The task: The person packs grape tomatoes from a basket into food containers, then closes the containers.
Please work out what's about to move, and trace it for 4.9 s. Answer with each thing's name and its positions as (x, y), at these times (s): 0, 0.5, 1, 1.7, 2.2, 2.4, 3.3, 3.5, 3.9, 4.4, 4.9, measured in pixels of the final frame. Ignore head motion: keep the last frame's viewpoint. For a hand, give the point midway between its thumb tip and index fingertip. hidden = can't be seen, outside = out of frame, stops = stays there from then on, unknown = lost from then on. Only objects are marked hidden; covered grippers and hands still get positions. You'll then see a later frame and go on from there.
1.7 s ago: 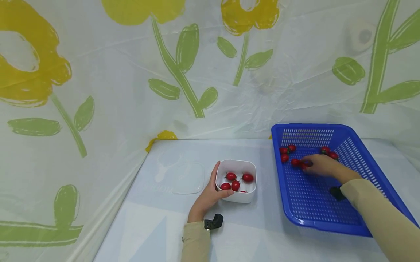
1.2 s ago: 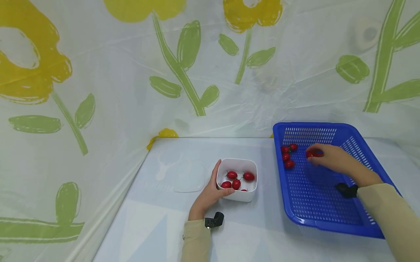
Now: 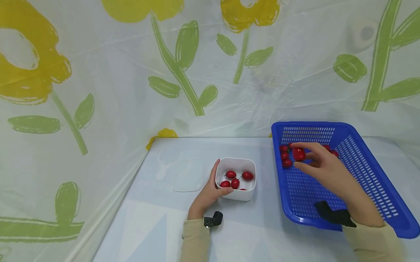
red grape tomato: (299, 154) (287, 156) (282, 156) (262, 163) (248, 169) (245, 172) (244, 181) (247, 184) stops
right hand: (293, 154) (285, 155) (279, 156) (257, 163) (244, 170) (242, 172) (241, 181) (241, 181) (240, 180) (236, 185) (246, 177)

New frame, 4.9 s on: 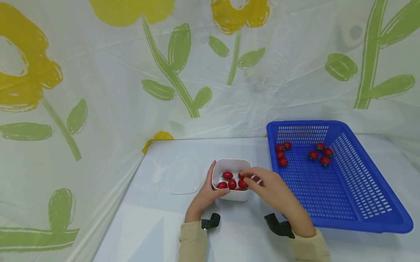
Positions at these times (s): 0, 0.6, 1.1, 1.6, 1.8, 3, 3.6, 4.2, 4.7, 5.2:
right hand: (242, 177) (263, 161) (268, 155) (270, 157) (271, 158) (283, 162) (278, 165) (282, 165) (285, 162) (283, 161)

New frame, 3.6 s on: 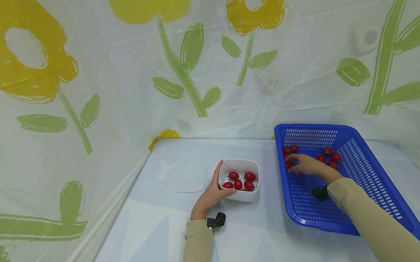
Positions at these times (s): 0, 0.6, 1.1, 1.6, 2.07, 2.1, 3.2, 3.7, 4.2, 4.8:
red grape tomato: (289, 165) (291, 164) (295, 160) (295, 159) (290, 157) (290, 157) (266, 167) (255, 171) (242, 175) (239, 180)
right hand: (286, 168) (289, 168) (292, 165) (291, 163) (284, 160) (284, 161) (263, 167) (251, 171) (238, 176) (235, 182)

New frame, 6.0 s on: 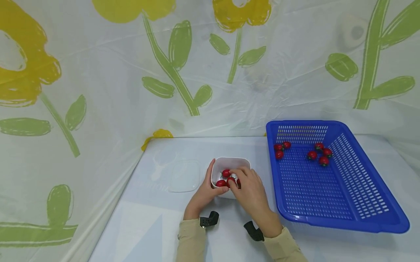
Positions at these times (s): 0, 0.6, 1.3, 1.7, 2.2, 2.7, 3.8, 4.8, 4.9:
right hand: (228, 178) (228, 177) (253, 166) (258, 162) (267, 160) (284, 157) (310, 153) (307, 161) (307, 162)

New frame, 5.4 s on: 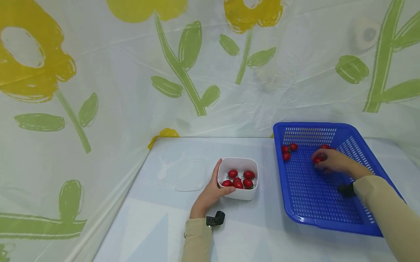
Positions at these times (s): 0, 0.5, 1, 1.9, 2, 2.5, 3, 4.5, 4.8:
red grape tomato: (318, 159) (316, 152) (308, 147) (294, 155) (291, 156) (282, 154) (250, 163) (242, 176) (243, 175)
right hand: (314, 164) (312, 156) (304, 148) (291, 154) (290, 155) (282, 154) (248, 161) (243, 168) (244, 168)

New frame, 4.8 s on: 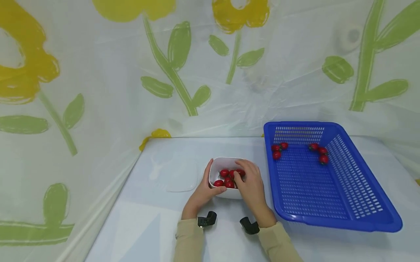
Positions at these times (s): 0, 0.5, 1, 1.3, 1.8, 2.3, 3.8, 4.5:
right hand: (234, 167) (230, 169) (222, 186) (231, 175) (252, 158) (274, 144) (275, 160) (275, 164)

